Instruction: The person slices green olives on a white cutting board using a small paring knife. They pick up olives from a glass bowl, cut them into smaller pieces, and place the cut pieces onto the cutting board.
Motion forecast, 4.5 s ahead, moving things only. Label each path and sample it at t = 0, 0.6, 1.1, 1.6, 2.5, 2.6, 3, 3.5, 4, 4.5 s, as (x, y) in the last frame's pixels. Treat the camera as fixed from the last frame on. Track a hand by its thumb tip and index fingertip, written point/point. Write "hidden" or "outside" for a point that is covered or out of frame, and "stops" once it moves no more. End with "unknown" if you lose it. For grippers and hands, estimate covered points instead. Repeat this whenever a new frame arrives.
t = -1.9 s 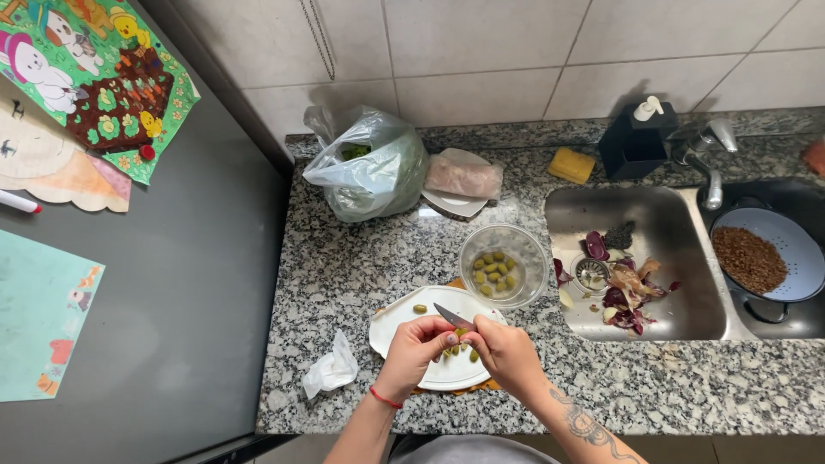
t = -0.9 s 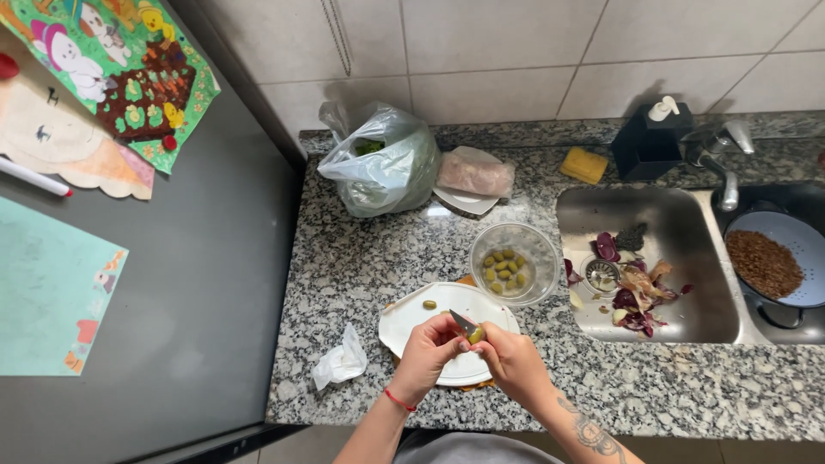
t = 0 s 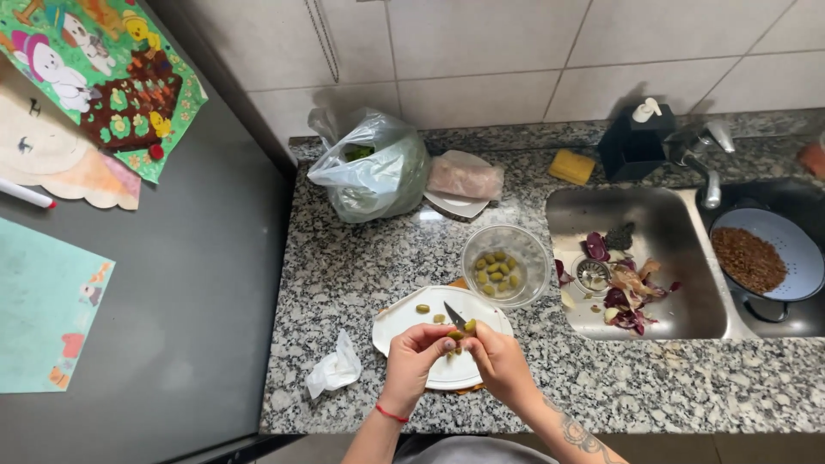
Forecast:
small paring knife: (462, 324) (462, 325) (462, 323) (457, 327) (459, 322) (455, 321) (450, 328) (447, 337) (454, 323) (454, 324)
left hand: (455, 342)/(454, 330) (465, 347)/(457, 337) (461, 341)/(457, 333) (463, 347)/(459, 333) (454, 339)/(452, 330) (449, 337)/(453, 330) (448, 336)/(448, 344) (448, 339)/(445, 348) (445, 335)/(450, 329) (453, 346)/(452, 340)
right hand: (464, 338)/(466, 346) (470, 341)/(481, 346) (471, 333)/(474, 358) (464, 345)/(469, 357) (465, 337)/(473, 360) (458, 340)/(476, 356) (455, 344)/(478, 359) (453, 345)/(467, 369) (456, 340)/(471, 353) (460, 342)/(475, 347)

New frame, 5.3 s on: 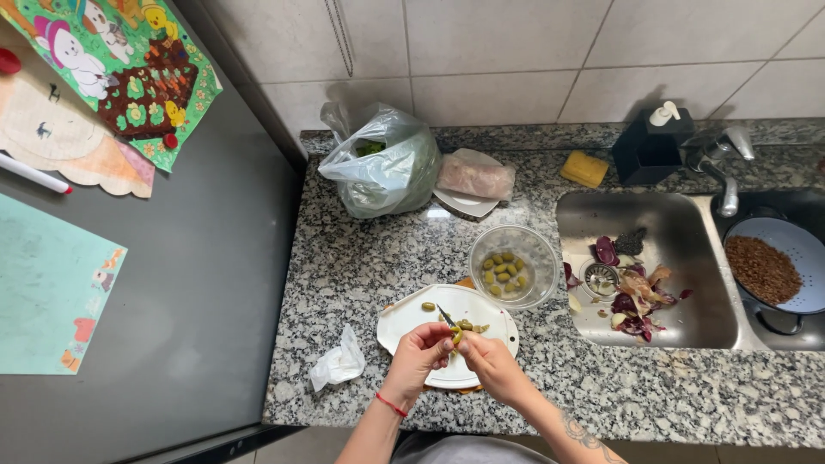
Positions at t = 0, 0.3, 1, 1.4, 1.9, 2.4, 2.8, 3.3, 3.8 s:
small paring knife: (452, 325) (451, 330) (462, 351) (468, 346) (505, 334) (697, 308) (671, 326) (474, 313) (456, 321)
green olive: (456, 338) (455, 339) (448, 350) (433, 342) hidden hidden hidden hidden hidden
green olive: hidden hidden hidden hidden hidden hidden (520, 265) (465, 323) (460, 333)
left hand: (455, 341)/(452, 330) (458, 347)/(450, 339) (451, 348)/(444, 349) (432, 338)/(425, 338) (491, 352)/(482, 344) (501, 269)/(507, 274) (518, 274)/(519, 269) (463, 325)/(464, 315) (459, 336)/(453, 337)
right hand: (459, 342)/(465, 363) (458, 345)/(459, 363) (461, 337)/(474, 371) (467, 333)/(483, 365) (485, 348)/(486, 357) (664, 325)/(685, 306) (658, 339)/(642, 340) (471, 332)/(493, 335) (461, 333)/(476, 346)

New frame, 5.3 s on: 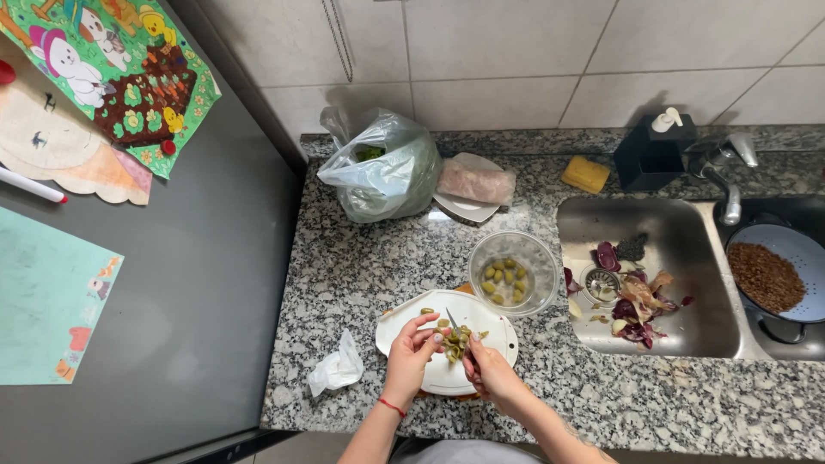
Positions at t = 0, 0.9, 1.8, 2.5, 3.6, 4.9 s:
small paring knife: (459, 334) (461, 331) (460, 336) (460, 329) (468, 348) (452, 334)
green olive: (440, 333) (439, 326) (461, 343) (462, 338) (441, 333) (458, 343)
left hand: (440, 334)/(440, 320) (438, 332)/(442, 324) (458, 346)/(459, 349) (458, 345)/(464, 330) (438, 333)/(440, 328) (453, 347)/(455, 343)
right hand: (469, 332)/(472, 372) (455, 346)/(464, 363) (465, 351)/(478, 353) (468, 341)/(470, 365) (480, 329)/(477, 375) (462, 347)/(472, 367)

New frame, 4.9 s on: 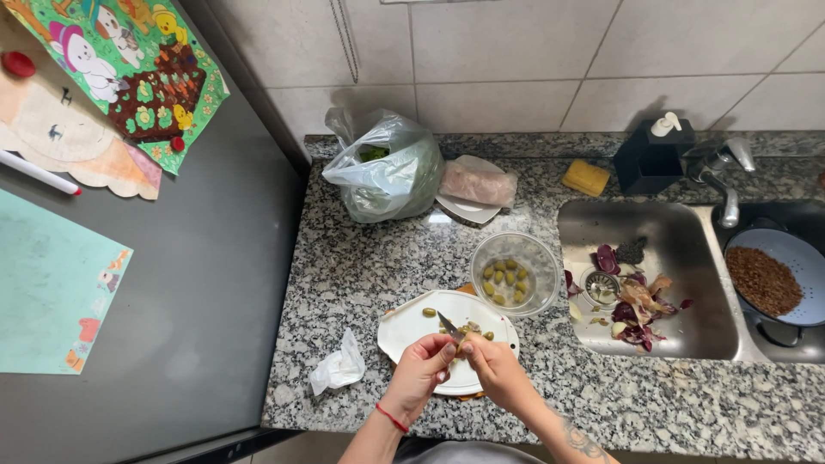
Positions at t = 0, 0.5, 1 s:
left hand: (455, 346)/(457, 342) (459, 350)/(453, 347) (454, 362)/(450, 357)
right hand: (465, 345)/(474, 366) (460, 353)/(470, 367) (455, 361)/(466, 385)

